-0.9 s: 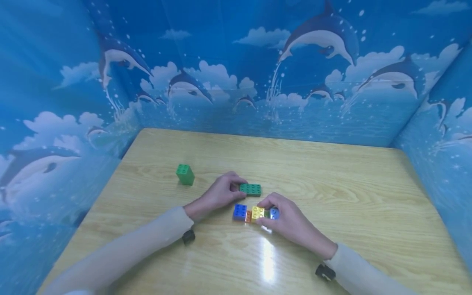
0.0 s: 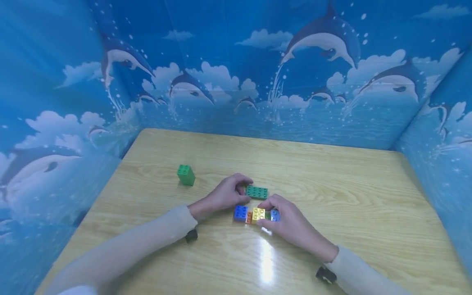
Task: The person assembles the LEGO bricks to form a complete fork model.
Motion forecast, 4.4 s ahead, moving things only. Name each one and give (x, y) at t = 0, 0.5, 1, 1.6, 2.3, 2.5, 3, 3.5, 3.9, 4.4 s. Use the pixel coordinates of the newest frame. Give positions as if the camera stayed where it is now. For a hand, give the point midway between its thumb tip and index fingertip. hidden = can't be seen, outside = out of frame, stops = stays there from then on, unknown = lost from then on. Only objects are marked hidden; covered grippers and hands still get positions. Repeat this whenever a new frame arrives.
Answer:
blue, yellow and light blue LEGO prong assembly: (258, 216) (258, 216) (259, 216) (258, 210) (259, 186) stops
left hand: (250, 191) (243, 197) (238, 215) (236, 211) (239, 185) (239, 185) (238, 186) (245, 185) (255, 184) (256, 185)
right hand: (257, 217) (265, 212) (278, 221) (278, 216) (278, 190) (277, 189) (277, 190) (272, 186) (261, 184) (260, 187)

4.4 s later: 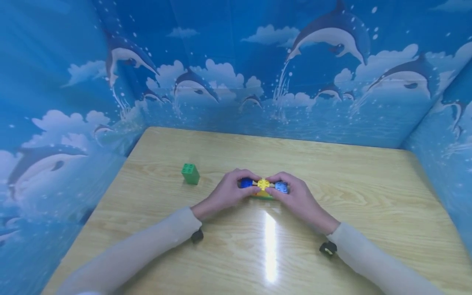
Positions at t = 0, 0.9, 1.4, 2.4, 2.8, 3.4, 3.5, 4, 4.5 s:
tall green LEGO brick stack: (191, 174) (191, 174) (191, 174) (191, 173) (191, 175) (206, 185) (210, 187) (228, 202) (249, 211)
left hand: (261, 185) (248, 183) (208, 194) (191, 173) (191, 175) (204, 187) (208, 190) (226, 205) (248, 214)

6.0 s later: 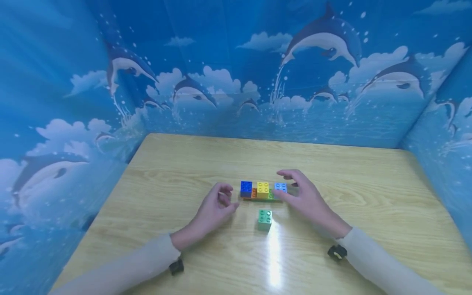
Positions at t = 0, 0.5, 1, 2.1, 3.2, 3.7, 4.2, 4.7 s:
flat dark green LEGO plate: (263, 201) (263, 200) (264, 199) (266, 213) (266, 220) stops
blue, yellow and light blue LEGO prong assembly: (263, 190) (263, 189) (266, 186) (268, 199) (268, 207) (269, 209) (269, 209) (269, 205)
left hand: (236, 199) (241, 190) (245, 186) (243, 196) (243, 206) stops
right hand: (275, 182) (281, 191) (285, 188) (290, 199) (292, 210) (292, 213) (293, 211) (293, 207)

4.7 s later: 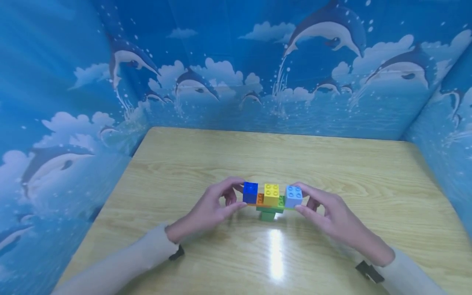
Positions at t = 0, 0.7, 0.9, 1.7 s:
left hand: (246, 196) (246, 199) (247, 199) (254, 186)

